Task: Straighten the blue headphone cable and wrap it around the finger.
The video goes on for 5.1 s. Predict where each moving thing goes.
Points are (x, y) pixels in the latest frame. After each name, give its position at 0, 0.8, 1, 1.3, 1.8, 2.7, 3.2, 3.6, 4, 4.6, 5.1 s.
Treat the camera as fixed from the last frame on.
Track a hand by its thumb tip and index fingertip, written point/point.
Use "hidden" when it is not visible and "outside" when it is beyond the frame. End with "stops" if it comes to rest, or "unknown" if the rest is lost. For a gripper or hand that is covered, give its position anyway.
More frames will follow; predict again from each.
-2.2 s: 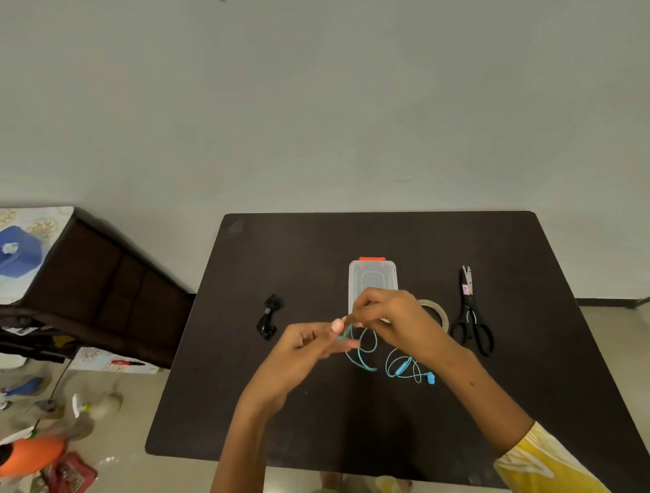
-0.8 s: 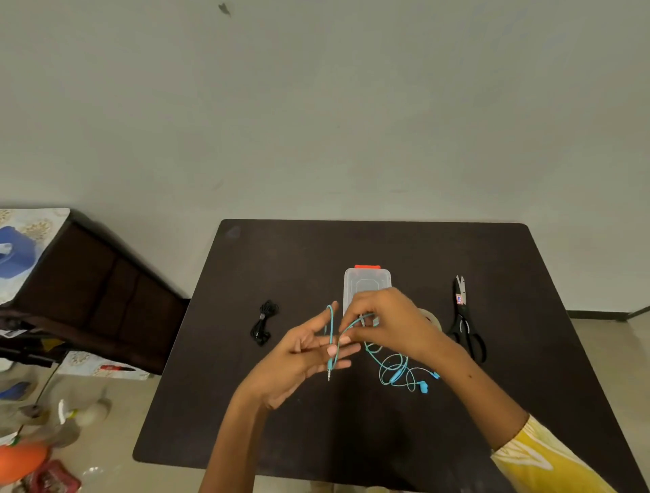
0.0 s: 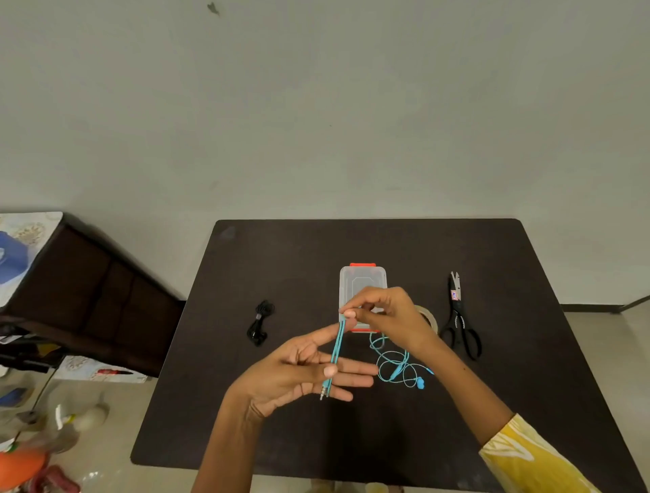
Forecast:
blue wired earphones: (340, 346) (330, 343) (333, 344) (331, 345) (335, 350) (323, 349) (339, 376) (325, 342) (307, 314) (334, 365) (333, 377)
left hand: (340, 370)/(360, 324) (334, 347)/(322, 300) (339, 362)/(349, 318) (335, 364)/(350, 319) (344, 364)/(358, 321) (333, 363)/(326, 319) (342, 396)/(361, 344) (336, 355)/(338, 311) (322, 321)/(295, 290) (339, 386)/(349, 342) (335, 391)/(355, 348)
right hand: (347, 311)/(339, 308) (336, 331)/(333, 326) (337, 318)/(332, 314) (340, 311)/(334, 307) (345, 316)/(337, 317) (339, 340)/(333, 335) (341, 318)/(336, 313) (338, 330)/(327, 327) (320, 349)/(319, 359) (339, 339)/(336, 333) (344, 335)/(338, 328)

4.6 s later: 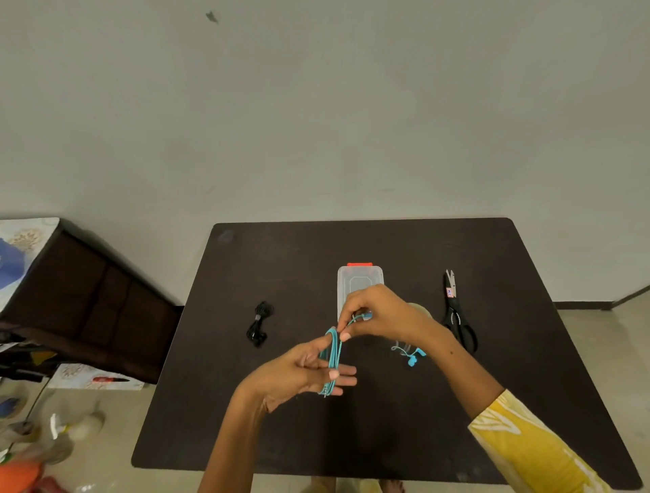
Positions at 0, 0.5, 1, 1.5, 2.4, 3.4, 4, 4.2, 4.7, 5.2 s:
blue wired earphones: (334, 359) (334, 370) (326, 325) (323, 320) (338, 306) (354, 362) (338, 362) (336, 365) (320, 362) (324, 355)
left hand: (340, 379)/(349, 337) (337, 382)/(355, 341) (335, 332)/(336, 298) (331, 325)/(334, 292) (350, 314)/(335, 280) (359, 377)/(364, 367) (345, 375)/(342, 342) (343, 378)/(339, 345) (329, 372)/(338, 350) (337, 371)/(346, 347)
right hand: (339, 334)/(336, 328) (344, 329)/(337, 322) (337, 325)/(323, 329) (348, 338)/(346, 336) (348, 335)/(346, 337) (379, 348)/(371, 337) (410, 356)/(402, 346) (412, 351)/(404, 339) (396, 343)/(390, 334) (344, 352)/(336, 349)

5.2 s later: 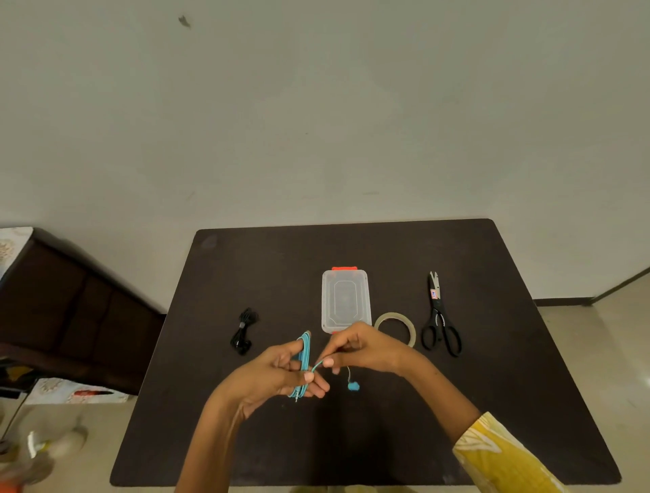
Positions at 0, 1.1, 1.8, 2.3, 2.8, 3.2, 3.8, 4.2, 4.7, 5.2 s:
blue wired earphones: (305, 364) (306, 345) (301, 330) (324, 347) (318, 362) (317, 373) (320, 363) (322, 357) (305, 354) (299, 355)
left hand: (317, 380)/(327, 355) (315, 359)/(315, 315) (313, 343)/(303, 300) (321, 366)/(337, 338) (325, 377)/(331, 380) (327, 379)/(336, 378) (319, 360)/(330, 348) (318, 363)/(325, 357) (320, 368)/(317, 359) (315, 360)/(318, 359)
right hand: (325, 360)/(317, 357) (317, 355)/(302, 345) (316, 357)/(309, 362) (322, 364)/(312, 375) (336, 371)/(318, 376) (320, 360)/(326, 369) (332, 356)/(322, 354) (330, 351)/(332, 342) (310, 369)/(309, 342) (314, 367)/(308, 345)

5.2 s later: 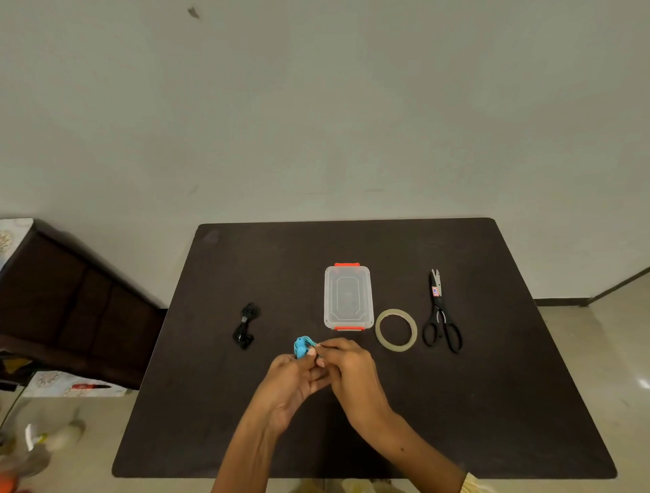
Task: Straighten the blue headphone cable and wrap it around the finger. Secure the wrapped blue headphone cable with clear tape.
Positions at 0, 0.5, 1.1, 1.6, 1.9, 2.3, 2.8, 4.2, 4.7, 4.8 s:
blue wired earphones: (304, 349) (302, 343) (304, 347) (320, 350) (332, 349) (341, 346) (348, 349) (362, 330) (337, 321) (338, 322)
roll of clear tape: (396, 330) (396, 330) (396, 330) (396, 330) (397, 329) (380, 352) (374, 359) (368, 353) (379, 333) (377, 335)
left hand: (320, 354)/(322, 352) (314, 350)/(322, 339) (311, 349)/(318, 342) (322, 343)/(324, 336) (334, 345)/(336, 337) (342, 346)/(350, 341) (349, 346)/(360, 342) (364, 328)/(372, 318) (339, 317)/(348, 314) (340, 317)/(350, 315)
right hand: (319, 361)/(313, 339) (318, 356)/(313, 338) (313, 355)/(311, 339) (382, 342)/(381, 335) (400, 353)/(394, 333) (376, 354)/(386, 339) (368, 350)/(369, 323) (375, 321)/(374, 318) (379, 334)/(377, 300) (369, 339)/(368, 311)

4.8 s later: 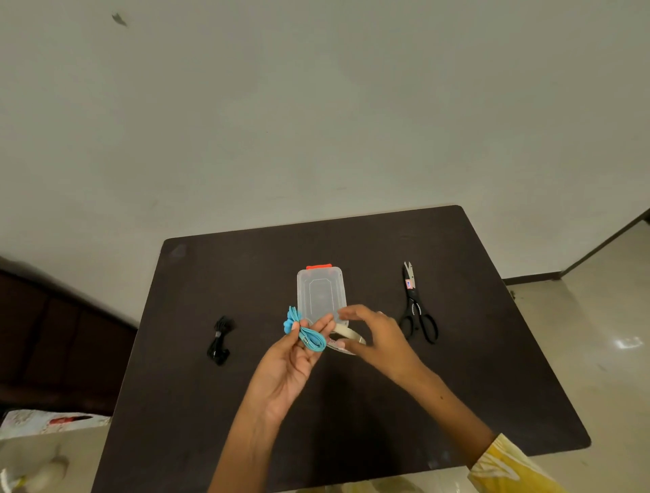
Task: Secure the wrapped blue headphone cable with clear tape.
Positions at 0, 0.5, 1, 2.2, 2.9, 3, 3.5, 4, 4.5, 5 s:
blue wired earphones: (304, 330) (304, 321) (308, 313) (363, 319) (367, 297) (368, 297) (375, 295) (380, 289) (352, 291) (335, 327)
roll of clear tape: (345, 338) (348, 337) (355, 336) (385, 348) (382, 339) (381, 338) (394, 320) (394, 322) (386, 349) (386, 349)
black-handled scissors: (413, 303) (413, 303) (413, 303) (416, 304) (445, 345) (442, 348) (432, 340) (429, 331) (425, 319) (402, 311)
strip of clear tape: hidden hidden hidden hidden hidden hidden hidden hidden (391, 291) (376, 329)
left hand: (305, 325)/(316, 322) (303, 316)/(315, 312) (317, 302)/(321, 300) (365, 313)/(367, 305) (370, 292)/(373, 285) (373, 292)/(374, 284) (379, 292)/(380, 284) (385, 286)/(384, 279) (354, 284)/(358, 276) (343, 317)/(341, 311)
right hand: (340, 343)/(337, 315) (334, 334)/(337, 317) (347, 337)/(347, 325) (407, 323)/(417, 329) (488, 338)/(436, 380) (491, 342)/(436, 385) (472, 333)/(418, 370) (457, 327)/(429, 361) (435, 314)/(416, 350) (409, 332)/(419, 329)

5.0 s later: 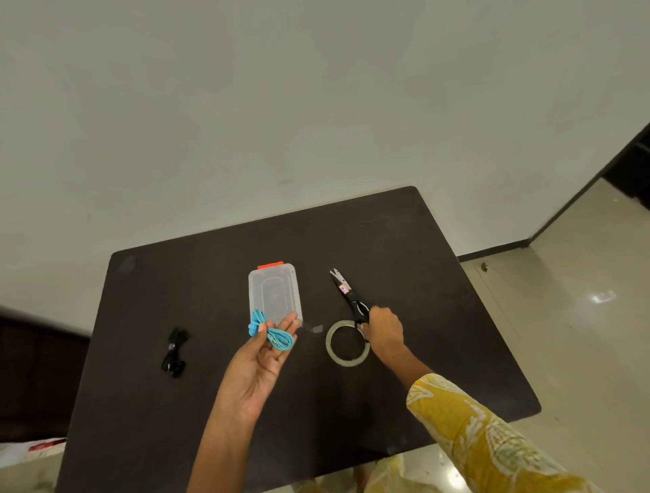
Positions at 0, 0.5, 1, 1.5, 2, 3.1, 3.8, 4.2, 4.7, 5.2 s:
blue wired earphones: (269, 331) (245, 359) (197, 372) (151, 382) (136, 389) (157, 397) (144, 403) (164, 395) (200, 386) (224, 382)
strip of clear tape: (313, 328) (280, 338) (232, 363) (162, 382) hidden (161, 397) (151, 403) (170, 395) hidden hidden
left hand: (273, 322)/(278, 313) (246, 353)/(258, 346) (195, 362)/(204, 350) (151, 375)/(165, 363) (136, 386)/(161, 375) (152, 396)/(174, 384) (139, 402)/(165, 382) (155, 395)/(184, 374) (197, 388)/(221, 362) (215, 388)/(222, 380)
right hand: (362, 323)/(373, 318) (281, 323)/(278, 341) (240, 360)/(241, 355) (165, 376)/(170, 375) (131, 387)/(139, 383) (155, 402)/(163, 393) (156, 407)/(155, 396) (180, 397)/(180, 390) (202, 398)/(198, 388) (226, 396)/(221, 386)

